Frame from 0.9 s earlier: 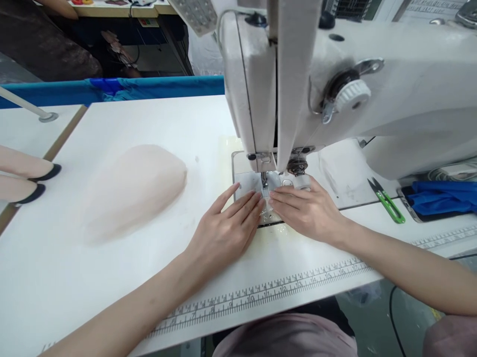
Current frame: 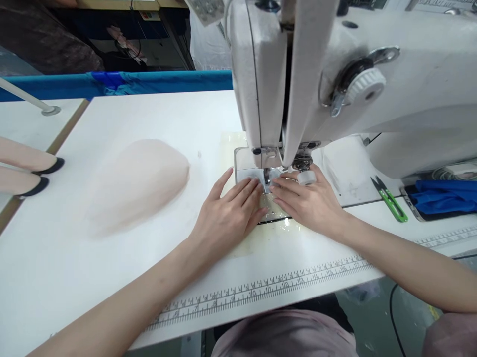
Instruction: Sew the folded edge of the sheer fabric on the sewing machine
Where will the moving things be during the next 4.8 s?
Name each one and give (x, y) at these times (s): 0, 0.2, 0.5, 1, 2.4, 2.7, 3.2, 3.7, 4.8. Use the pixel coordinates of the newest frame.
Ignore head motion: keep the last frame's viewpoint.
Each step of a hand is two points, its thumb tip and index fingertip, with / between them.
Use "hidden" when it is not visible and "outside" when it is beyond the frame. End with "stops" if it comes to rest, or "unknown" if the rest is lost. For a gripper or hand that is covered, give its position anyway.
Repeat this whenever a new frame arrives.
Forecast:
sheer pale fabric piece: (267, 180) (267, 179) (267, 178) (267, 220) (276, 253) (282, 258) (277, 249) stops
left hand: (265, 208)/(265, 188) (266, 203)/(266, 183) (266, 199)/(265, 176) (263, 224)/(267, 214) (280, 222)/(259, 214) (271, 220)/(262, 215) (261, 210)/(259, 217) (262, 212)/(270, 209) (260, 214)/(266, 218)
right hand: (277, 197)/(273, 189) (276, 196)/(271, 187) (278, 196)/(274, 186) (283, 214)/(270, 220) (269, 222)/(277, 221) (271, 218)/(275, 220) (279, 213)/(275, 206) stops

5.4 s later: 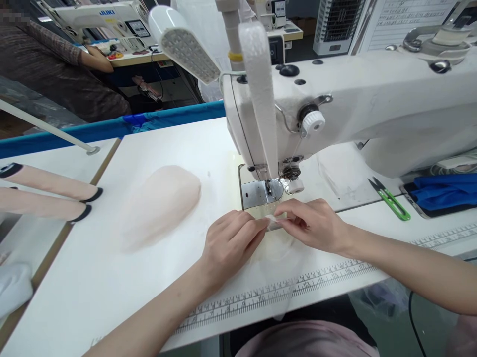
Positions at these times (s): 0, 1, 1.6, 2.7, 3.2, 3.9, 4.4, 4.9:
sheer pale fabric piece: (279, 253) (282, 256) (283, 239) (278, 215) (277, 212) (274, 207) (276, 208) (275, 196)
left hand: (262, 223)/(267, 226) (266, 223)/(274, 218) (272, 221)/(274, 217) (272, 220)/(275, 206) (270, 221)/(278, 208) (271, 216)/(275, 202) (269, 207)/(278, 205) (268, 195)/(273, 208)
right hand: (281, 219)/(276, 216) (288, 228)/(282, 231) (281, 209)/(279, 216) (278, 202)/(276, 189) (277, 203)/(278, 190) (282, 208)/(282, 200) (284, 206)/(284, 207) (281, 196)/(280, 195)

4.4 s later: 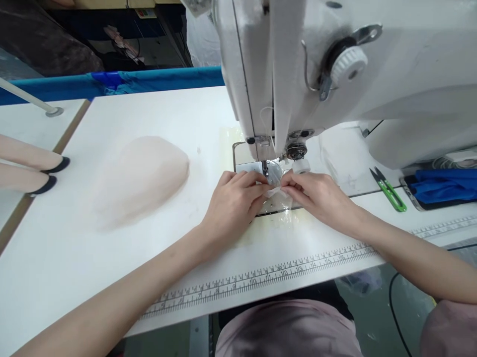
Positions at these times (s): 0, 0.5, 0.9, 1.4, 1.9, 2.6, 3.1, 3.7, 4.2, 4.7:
sheer pale fabric piece: (273, 192) (272, 179) (271, 194) (270, 188) (268, 179) (266, 179) (267, 178) (266, 178) (267, 178) (269, 184)
left hand: (265, 190)/(275, 189) (265, 177)/(269, 192) (267, 203)/(276, 193) (258, 203)/(270, 193) (261, 191)/(269, 183) (260, 194)/(268, 186) (259, 191)/(269, 183) (258, 191)/(269, 182) (259, 192)/(270, 182) (262, 202)/(269, 183)
right hand: (282, 190)/(281, 191) (279, 180)/(277, 179) (285, 189)/(279, 195) (285, 189)/(278, 194) (284, 181)/(274, 183) (276, 192)/(272, 182) (275, 189)/(274, 182) (276, 188)/(273, 182) (274, 188)/(276, 180) (298, 175)/(284, 174)

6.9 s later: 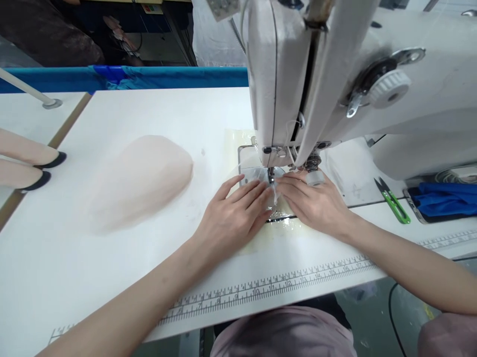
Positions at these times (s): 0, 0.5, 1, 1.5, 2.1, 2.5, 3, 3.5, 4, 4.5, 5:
sheer pale fabric piece: (272, 191) (271, 189) (272, 188) (272, 186) (271, 186) (270, 184) (271, 179) (267, 181) (263, 229) (261, 236) (261, 244)
left hand: (271, 208)/(276, 192) (266, 212)/(276, 200) (265, 213)/(276, 199) (267, 208)/(277, 194) (269, 215)/(274, 203) (268, 210)/(272, 196) (268, 197)/(270, 182) (253, 185)/(257, 188) (260, 203)/(250, 222) (265, 210)/(255, 225) (280, 223)/(272, 228)
right hand: (292, 191)/(277, 187) (292, 202)/(277, 201) (292, 202)/(276, 200) (295, 199)/(277, 195) (296, 198)/(278, 199) (295, 192)/(277, 191) (295, 187)/(279, 184) (295, 192)/(278, 184) (283, 220)/(278, 222) (281, 232)/(282, 227) (284, 222)/(282, 218)

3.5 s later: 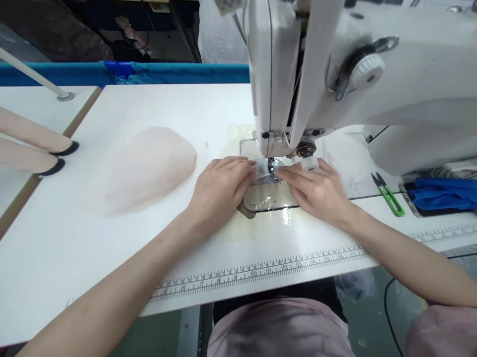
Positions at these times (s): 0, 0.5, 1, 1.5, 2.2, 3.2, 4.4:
sheer pale fabric piece: (265, 171) (259, 211) (257, 216) (257, 226) (258, 234) (250, 242) (249, 243)
left hand: (252, 173)/(256, 178) (257, 186)/(248, 205) (261, 191)/(252, 206) (275, 206)/(269, 213) (279, 212)/(272, 219) (278, 212)/(261, 229) (277, 218)/(267, 233)
right hand: (292, 182)/(276, 174) (278, 203)/(274, 206) (276, 213)/(277, 210) (280, 206)/(278, 203) (285, 201)/(280, 205) (281, 209)/(277, 210) (283, 201)/(280, 202)

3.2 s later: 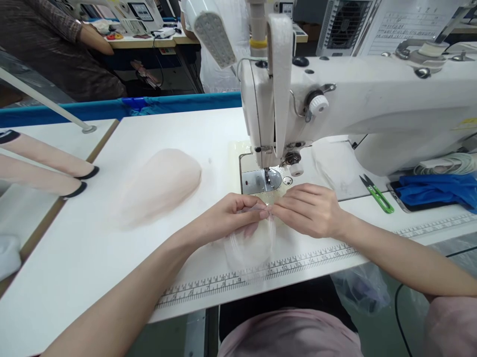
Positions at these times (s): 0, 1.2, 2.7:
sheer pale fabric piece: (251, 241) (251, 242) (191, 245)
left hand: (274, 213)/(261, 230) (274, 218)/(266, 233) (171, 230)/(167, 234)
right hand: (277, 211)/(273, 212) (278, 204)/(276, 205) (212, 219)/(222, 231)

